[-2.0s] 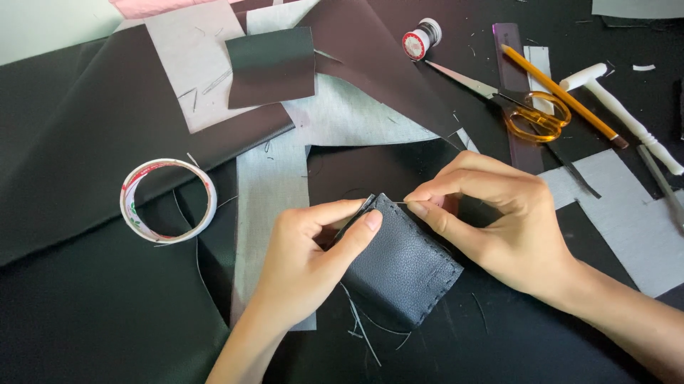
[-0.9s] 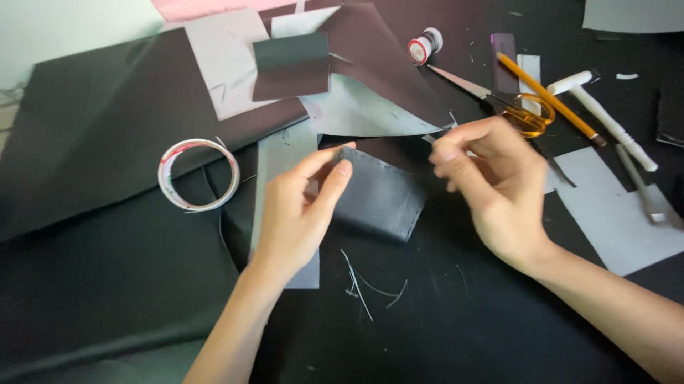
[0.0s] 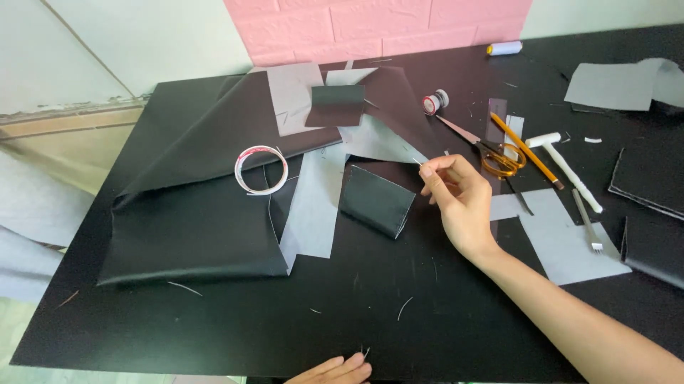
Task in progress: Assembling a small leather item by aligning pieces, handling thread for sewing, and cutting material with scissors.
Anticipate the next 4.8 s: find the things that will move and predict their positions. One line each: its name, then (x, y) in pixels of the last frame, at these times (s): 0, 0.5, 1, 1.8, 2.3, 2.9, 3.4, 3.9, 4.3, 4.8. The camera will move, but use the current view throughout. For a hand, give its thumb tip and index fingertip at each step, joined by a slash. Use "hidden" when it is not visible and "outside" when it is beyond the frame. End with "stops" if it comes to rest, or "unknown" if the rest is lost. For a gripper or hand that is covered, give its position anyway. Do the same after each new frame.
stitched black leather wallet: (376, 202) (376, 202) (376, 202) (381, 223) (558, 154) (627, 146) stops
sewing needle with thread: (420, 163) (418, 164) (494, 154) (614, 138) outside (606, 109) (513, 157) (511, 149) (505, 152) (471, 179)
left hand: outside/(372, 379) (240, 211)/(228, 159) (367, 252)/(353, 185) (403, 237)/(385, 187) (573, 124)/(534, 122) (598, 125)/(608, 130) (512, 192)/(514, 190) (484, 216)/(482, 211) (440, 227)/(444, 224) (464, 202)/(462, 185)
right hand: (423, 168)/(424, 172) (425, 167)/(422, 169) (540, 105)/(528, 104) (638, 132)/(644, 113) outside (605, 120)/(609, 96) (517, 167)/(516, 140) (510, 166)/(511, 139) (504, 169)/(504, 142) (472, 199)/(471, 157)

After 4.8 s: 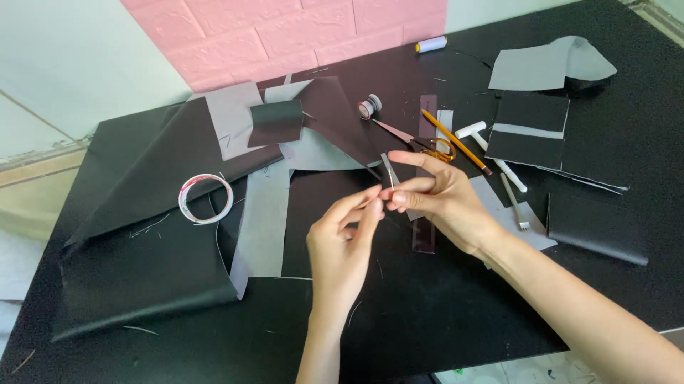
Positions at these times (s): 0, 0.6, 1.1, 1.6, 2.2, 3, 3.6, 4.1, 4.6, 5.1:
sewing needle with thread: (391, 180) (382, 181) (360, 167) (378, 165) (374, 185) (328, 188) (310, 189) (299, 189) (372, 191) (374, 192)
left hand: (378, 206)/(377, 189) (379, 175)/(378, 163) (369, 176)/(372, 165) (389, 173)/(389, 163) (376, 180)/(377, 172) (327, 181)/(330, 178) (304, 183)/(308, 180) (294, 184)/(297, 178) (375, 195)/(372, 188) (381, 198)/(381, 187)
right hand: (391, 200)/(392, 158) (385, 205)/(381, 170) (392, 186)/(383, 191) (424, 155)/(371, 193) (395, 193)/(390, 215) (368, 233)/(361, 247) (365, 237)/(362, 254) (365, 241)/(362, 257) (394, 181)/(370, 185) (386, 201)/(370, 200)

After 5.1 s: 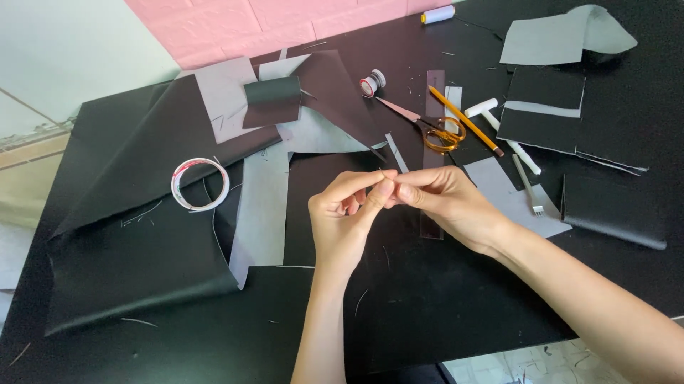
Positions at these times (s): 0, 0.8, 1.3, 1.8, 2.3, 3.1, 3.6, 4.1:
sewing needle with thread: (384, 176) (349, 173) (305, 170) (280, 171) (279, 169) (289, 167) (285, 168) (286, 192)
left hand: (392, 183)/(391, 171) (353, 168)/(359, 170) (299, 164)/(307, 159) (277, 167)/(283, 161) (275, 168)/(283, 161) (282, 168)/(289, 159) (282, 168)/(289, 158) (286, 190)/(292, 184)
right hand: (396, 185)/(377, 184) (394, 192)/(381, 205) (390, 194)/(376, 204) (385, 197)/(377, 201) (389, 193)/(386, 186) (380, 228)/(377, 231) (382, 232)/(378, 234) (391, 197)/(382, 202)

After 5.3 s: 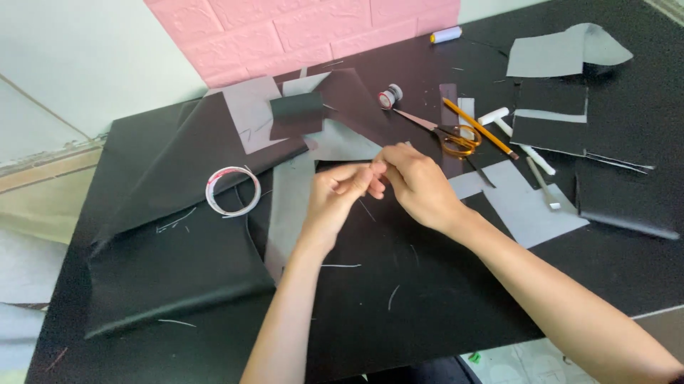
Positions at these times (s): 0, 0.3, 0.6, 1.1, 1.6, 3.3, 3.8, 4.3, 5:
sewing needle with thread: (375, 164) (353, 158) (354, 162) (366, 163) (364, 178) outside outside stops
square black leather piece with grey backing: (297, 115) (297, 115) (297, 115) (297, 115) (297, 115) hidden (433, 339) (449, 339) (403, 326)
left hand: (375, 165)/(384, 174) (355, 164)/(364, 154) (357, 169)/(363, 155) (361, 172)/(370, 159) (366, 164)/(373, 157) unknown
right hand: (382, 164)/(379, 178) (374, 173)/(375, 192) (372, 177)/(370, 186) (380, 163)/(372, 152) (359, 193)/(352, 182) outside (553, 198)/(539, 182) (441, 268)/(421, 253) (411, 257)/(393, 251)

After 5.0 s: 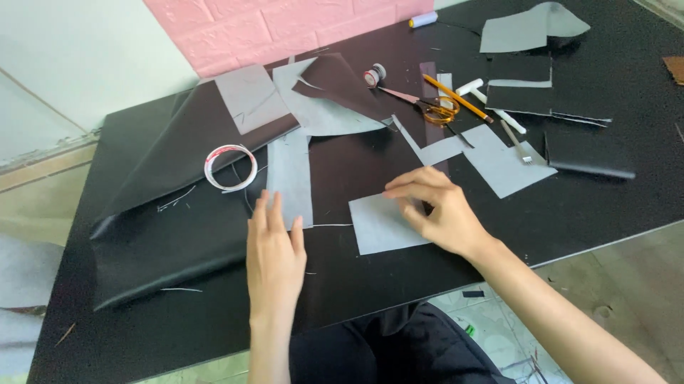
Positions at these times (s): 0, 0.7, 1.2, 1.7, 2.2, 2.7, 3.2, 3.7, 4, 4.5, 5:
square black leather piece with grey backing: (391, 222) (399, 235) stops
irregular black leather offcut with grey backing: (499, 162) (499, 162) (503, 161) (492, 155) (510, 131) (388, 235) (389, 238) (389, 237) (391, 255) (341, 225) (342, 226)
left hand: (300, 218)/(283, 194) (303, 218)/(304, 197) (387, 263)/(388, 241) (387, 264)/(387, 244) (386, 263)/(385, 244) (333, 244)/(331, 221) (362, 253)/(354, 229) (359, 253)/(341, 229) (374, 248)/(369, 234) (323, 229)/(315, 220) (323, 231)/(318, 223)
right hand: (400, 202)/(384, 198) (487, 187)/(485, 170) (499, 194)/(499, 192) (514, 178)/(506, 162) (561, 105)/(529, 101) (411, 214)/(399, 206) (413, 234)/(411, 199) (413, 236)/(413, 216) (417, 238)/(415, 233) (498, 134)/(491, 132) (446, 105)/(455, 102)

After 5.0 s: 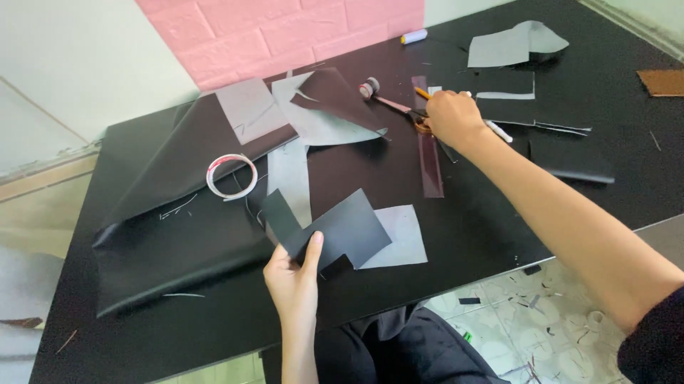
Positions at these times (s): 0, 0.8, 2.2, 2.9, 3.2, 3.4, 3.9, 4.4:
irregular black leather offcut with grey backing: (337, 231) (310, 159) (307, 125) (252, 117) (292, 130) (299, 125) stops
orange-handled scissors: (414, 113) (356, 122) (368, 111) (340, 167) (335, 159) stops
left hand: (318, 236)/(313, 228) (291, 128)/(286, 127) (307, 128)/(306, 131) (247, 116)/(251, 121) (290, 137)/(287, 140) (301, 133)/(296, 134) (294, 130)/(294, 132) (297, 129)/(300, 134)
right hand: (432, 117)/(441, 114) (352, 149)/(358, 140) (353, 128)/(362, 137) (339, 185)/(351, 185) (335, 171)/(344, 188) (336, 169)/(342, 187) (336, 169)/(338, 187) (338, 169)/(344, 187)

